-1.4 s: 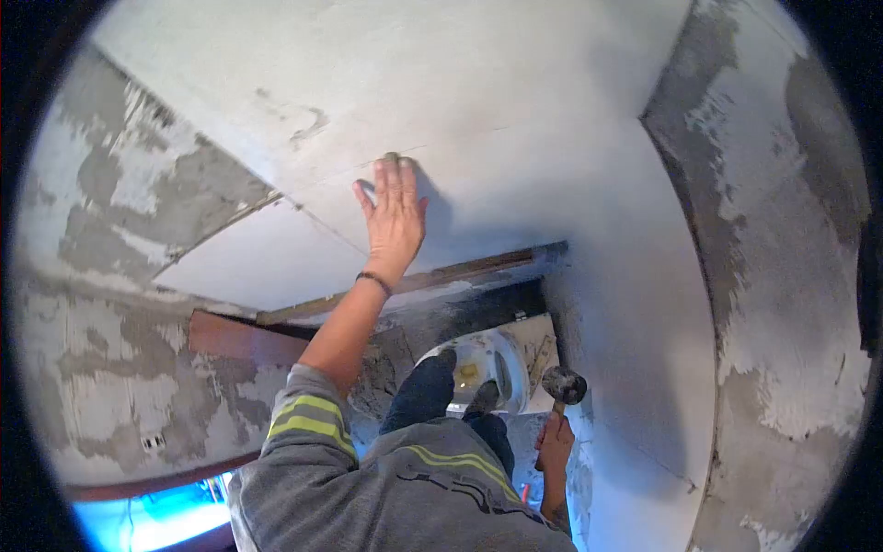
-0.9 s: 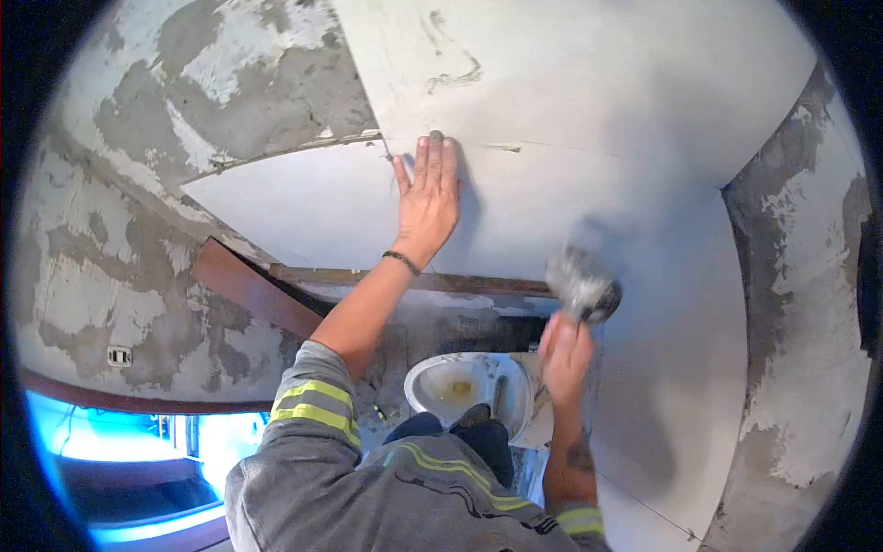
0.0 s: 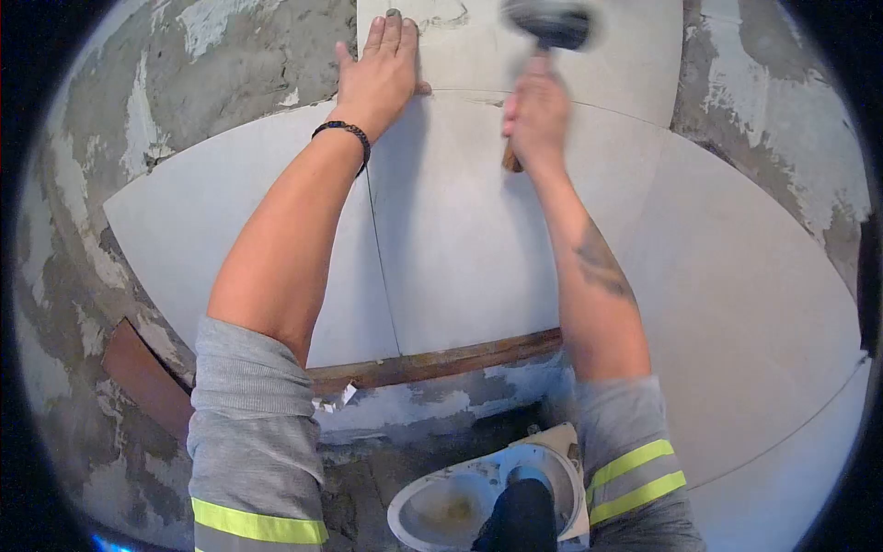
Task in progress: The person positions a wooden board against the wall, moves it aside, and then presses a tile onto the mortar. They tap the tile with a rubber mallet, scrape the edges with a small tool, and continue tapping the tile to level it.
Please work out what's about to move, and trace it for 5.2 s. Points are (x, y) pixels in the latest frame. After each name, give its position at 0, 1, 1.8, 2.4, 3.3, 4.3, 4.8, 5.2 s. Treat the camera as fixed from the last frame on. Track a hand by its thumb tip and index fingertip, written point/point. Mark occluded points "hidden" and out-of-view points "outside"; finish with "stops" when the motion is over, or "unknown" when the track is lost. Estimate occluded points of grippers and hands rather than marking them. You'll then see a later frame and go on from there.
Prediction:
black rubber mallet with wooden handle: (548, 28) outside outside (454, 14) outside (538, 29) (659, 55) (636, 38)
right hand: (534, 53)/(517, 84) outside/(469, 4) outside/(483, 32) (471, 15)/(452, 55) (466, 14)/(473, 48) (541, 58)/(521, 83) (644, 73)/(616, 78) (629, 57)/(609, 76)

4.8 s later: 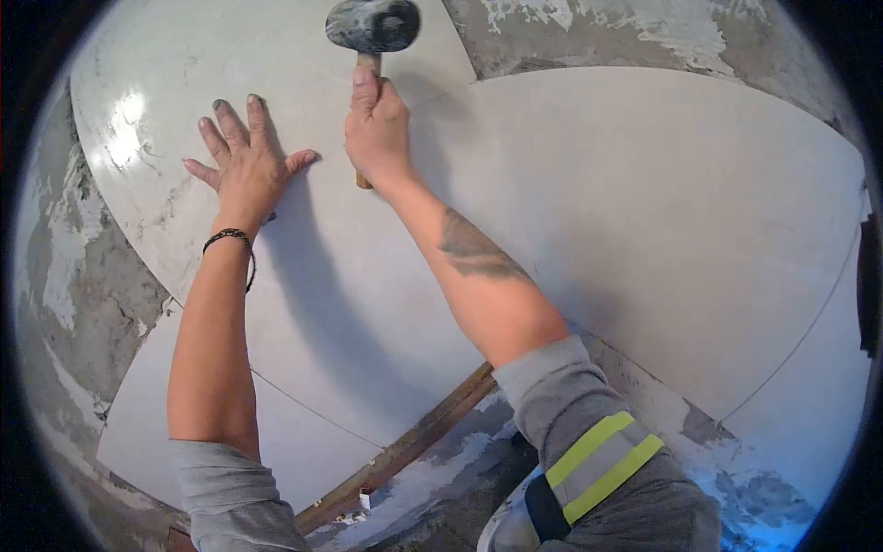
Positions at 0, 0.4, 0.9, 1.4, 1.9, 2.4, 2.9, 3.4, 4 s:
black rubber mallet with wooden handle: (371, 30) (350, 30) outside outside hidden (142, 107) (313, 242) (551, 513) (599, 534)
right hand: (361, 68)/(355, 92) (353, 58)/(357, 91) (307, 16)/(315, 46) outside/(248, 27) (118, 38)/(144, 67) (147, 132)/(178, 162) (352, 309)/(397, 345) (574, 529)/(582, 523) (617, 550)/(624, 538)

